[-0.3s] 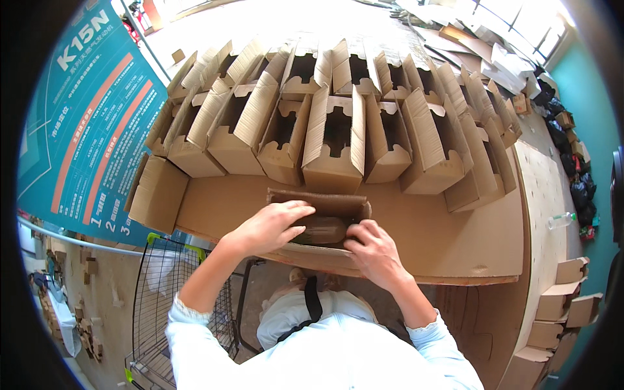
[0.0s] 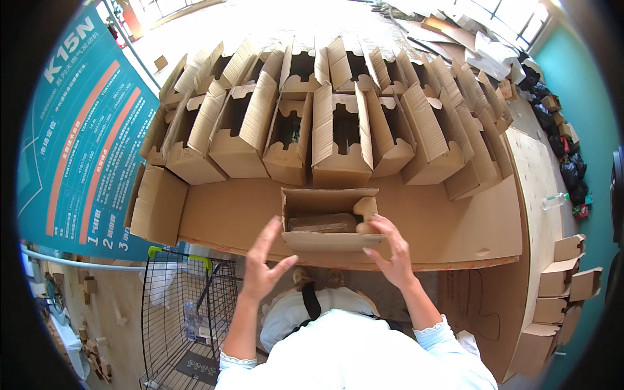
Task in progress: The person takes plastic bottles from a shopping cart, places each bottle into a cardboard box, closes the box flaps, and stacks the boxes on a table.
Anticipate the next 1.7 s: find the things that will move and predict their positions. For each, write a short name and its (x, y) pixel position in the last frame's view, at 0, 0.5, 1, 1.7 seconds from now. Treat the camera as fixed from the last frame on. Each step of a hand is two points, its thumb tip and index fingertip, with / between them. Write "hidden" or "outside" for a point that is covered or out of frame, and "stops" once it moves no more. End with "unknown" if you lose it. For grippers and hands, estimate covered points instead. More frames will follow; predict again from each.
brown cardboard box: (330, 222) (330, 222) (324, 224) (368, 232)
left hand: (299, 258)/(279, 223) (296, 228)/(276, 200) (290, 224)/(286, 201) (297, 232)/(300, 217)
right hand: (365, 247)/(374, 224) (363, 218)/(373, 178) (350, 248)/(333, 208) (381, 262)/(380, 227)

